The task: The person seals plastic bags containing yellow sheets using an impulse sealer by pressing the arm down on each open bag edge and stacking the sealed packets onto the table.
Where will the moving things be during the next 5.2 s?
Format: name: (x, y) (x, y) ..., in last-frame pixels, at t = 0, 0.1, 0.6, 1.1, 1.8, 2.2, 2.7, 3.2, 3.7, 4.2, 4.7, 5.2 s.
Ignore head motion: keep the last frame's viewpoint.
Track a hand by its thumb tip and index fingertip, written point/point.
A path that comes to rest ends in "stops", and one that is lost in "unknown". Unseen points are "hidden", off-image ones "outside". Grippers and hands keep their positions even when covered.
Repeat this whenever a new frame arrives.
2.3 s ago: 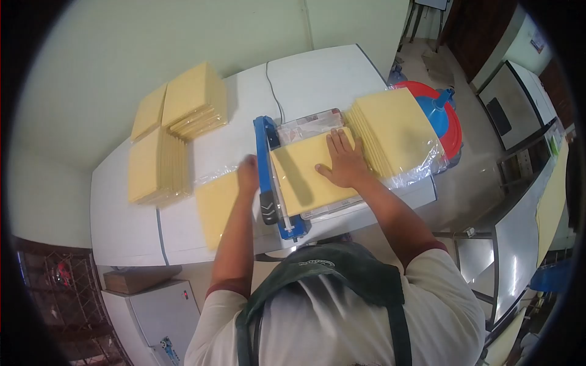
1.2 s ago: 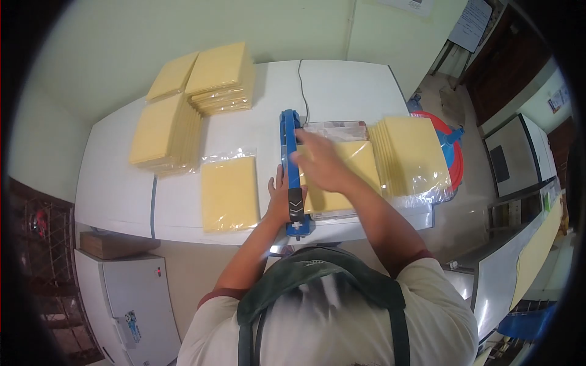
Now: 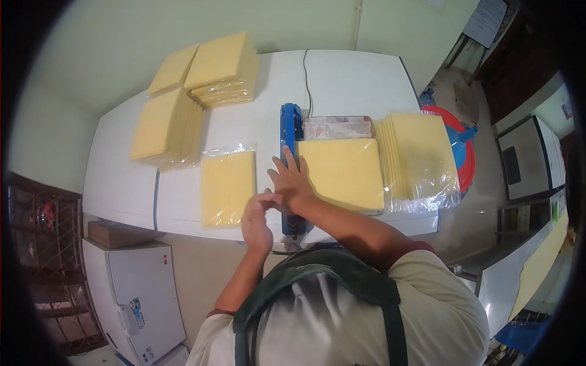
bag of yellow sheets: (341, 175) (341, 175) (338, 180) (254, 233) (229, 187) (222, 185) stops
bag of yellow sheets: (424, 156) (424, 156) (424, 156) (424, 156) (424, 156) (424, 156) (429, 155) (341, 184) (334, 182) (332, 173) (331, 172) (336, 173)
left hand: (255, 200)/(273, 194) (290, 213)/(308, 219) (333, 219)/(349, 224) (233, 236)/(236, 219) (210, 195)/(194, 185) (254, 200)/(239, 177) (277, 160)/(274, 150) (266, 155)/(275, 147) (285, 149)/(282, 161) (287, 143)/(288, 146) (274, 135)/(274, 137) (347, 174)/(333, 150)
right hand: (269, 189)/(272, 168) (270, 192)/(270, 169) (347, 140)/(357, 143) (277, 228)/(271, 215) (248, 238)/(254, 222) (412, 201)/(420, 195) (453, 182)/(450, 185) (320, 123)/(315, 107) (314, 170)/(324, 138) (344, 165)/(365, 140) (344, 166)/(365, 141) (345, 170)/(367, 144)

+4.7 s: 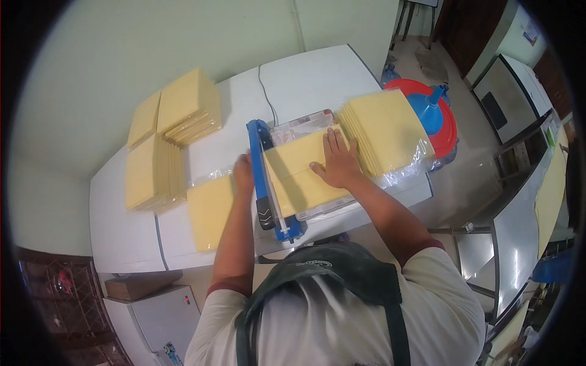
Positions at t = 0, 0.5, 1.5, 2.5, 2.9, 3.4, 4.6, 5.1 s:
bag of yellow sheets: (309, 171) (312, 170) (316, 168) (316, 168) (317, 184) (240, 250) (211, 213) (211, 213)
left hand: (246, 153)/(248, 155) (320, 168)/(300, 150) (244, 203)/(243, 194) (298, 224)/(318, 225) (315, 215)/(331, 215) (217, 253)/(212, 236) (238, 190)/(227, 182) (255, 171)/(258, 164)
right hand: (314, 161)/(328, 132) (318, 165)/(331, 134) (245, 201)/(251, 175) (260, 206)/(249, 186) (317, 145)/(327, 148) (256, 241)/(251, 227) (388, 178)/(394, 169) (423, 110)/(421, 118)

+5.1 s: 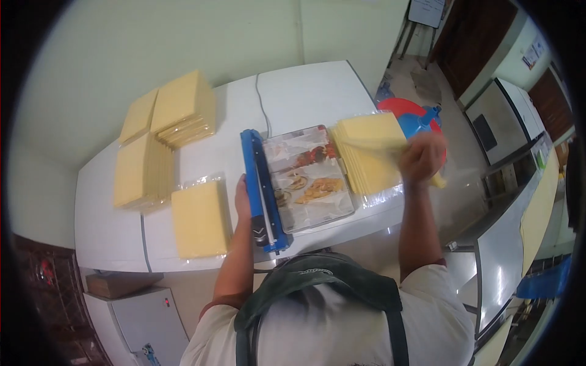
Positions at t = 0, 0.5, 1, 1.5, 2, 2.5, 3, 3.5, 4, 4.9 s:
bag of yellow sheets: (389, 151) (311, 189) (301, 193) (303, 188) (292, 195) (298, 199) (300, 189) stops
left hand: (245, 181)/(248, 173) (225, 183)/(240, 178) (253, 180)/(249, 188) (244, 169)/(248, 181) (258, 230)/(258, 238) (257, 226)/(255, 232) (247, 169)/(249, 173) (238, 166)/(239, 167) (319, 185)/(299, 164) (258, 203)/(249, 186)
right hand: (417, 136)/(414, 143) (288, 164)/(303, 142) (290, 193)/(304, 162) (284, 207)/(287, 178) (311, 237)/(323, 249) (309, 245)/(321, 248) (303, 182)/(317, 149) (305, 176)/(319, 145) (311, 184)/(327, 154) (237, 222)/(240, 194)

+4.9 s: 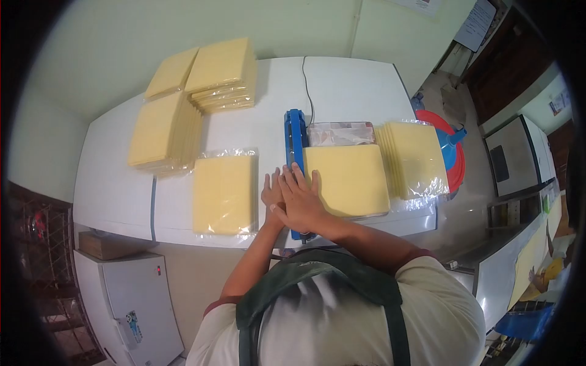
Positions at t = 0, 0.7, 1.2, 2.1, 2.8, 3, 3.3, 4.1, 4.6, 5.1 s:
bag of yellow sheets: (346, 180) (346, 180) (346, 180) (227, 223) (225, 195) stops
bag of yellow sheets: (419, 159) (419, 159) (419, 159) (419, 159) (419, 159) (419, 159) (419, 159) (427, 165) (347, 181) (338, 187)
left hand: (294, 187)/(288, 168) (245, 193)/(257, 181) (354, 243)/(355, 250) (206, 213)/(208, 201) (196, 195)/(196, 195) (197, 194)/(199, 197) (266, 187)/(270, 184) (278, 161)/(288, 157) (270, 153)/(276, 149) (287, 166)/(285, 179)
right hand: (275, 204)/(282, 174) (278, 206)/(282, 182) (318, 148)/(319, 129) (247, 224)/(246, 207) (262, 242)/(271, 222) (384, 207)/(382, 205) (406, 205)/(412, 200) (459, 115)/(457, 110) (336, 167)/(365, 149) (326, 192)/(335, 163)

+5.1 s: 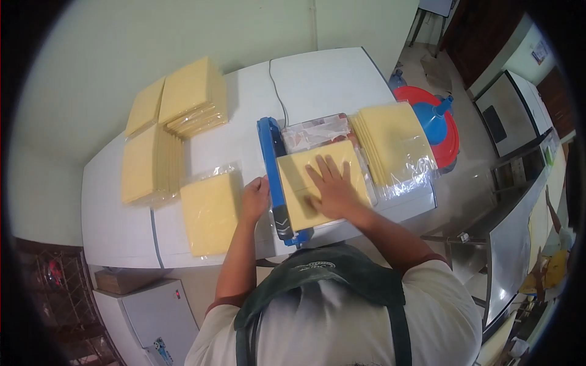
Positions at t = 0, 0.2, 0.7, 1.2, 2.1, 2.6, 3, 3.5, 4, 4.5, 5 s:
bag of yellow sheets: (323, 186) (315, 186) (320, 189) (325, 191) (320, 175) (318, 171) (322, 175) stops
left hand: (266, 175)/(268, 188) (274, 215)/(272, 225) (275, 219)/(274, 229) (272, 216)/(272, 223) (268, 154)/(267, 155) (347, 233)/(347, 169) (309, 171)/(283, 152) (292, 202)/(279, 175) (239, 199)/(244, 186) (230, 209)/(246, 193) (339, 223)/(352, 229)
right hand: (308, 194)/(311, 163) (332, 166)/(334, 146) (331, 237)/(332, 240) (331, 252)/(337, 251) (327, 166)/(343, 137) (332, 165)/(347, 134) (330, 171)/(346, 139) (254, 193)/(259, 168) (258, 199)/(264, 170) (261, 201)/(261, 181) (297, 135)/(297, 128)

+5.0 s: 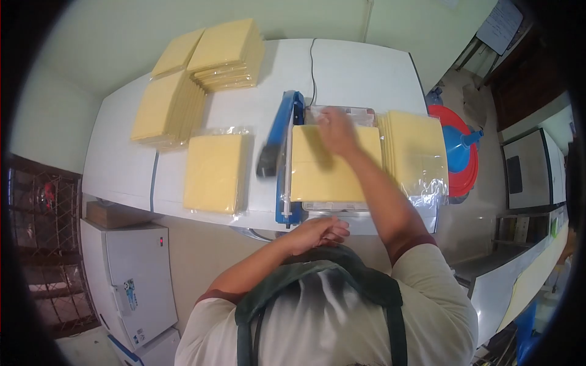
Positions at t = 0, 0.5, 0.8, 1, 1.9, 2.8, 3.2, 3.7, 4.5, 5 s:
bag of yellow sheets: (336, 165) (306, 211) (208, 198) (205, 174) (211, 170) stops
bag of yellow sheets: (418, 153) (418, 153) (418, 153) (418, 153) (418, 153) (367, 171) (342, 168) (327, 169) (328, 163) (332, 163)
left hand: (335, 216)/(346, 226) (285, 215)/(291, 205) (187, 190)/(191, 177) (183, 175)/(182, 163) (218, 147)/(213, 137) (276, 139)/(278, 135) (274, 126)/(278, 130) (286, 133)/(286, 138) (263, 117)/(264, 115) (347, 167)/(331, 140)
right hand: (320, 116)/(322, 109) (334, 197)/(330, 188) (230, 202)/(232, 188) (222, 179)/(236, 167) (398, 203)/(407, 197) (357, 104)/(347, 103) (327, 146)/(358, 127) (341, 161)/(367, 136) (346, 159)/(373, 137) (347, 159)/(371, 136)

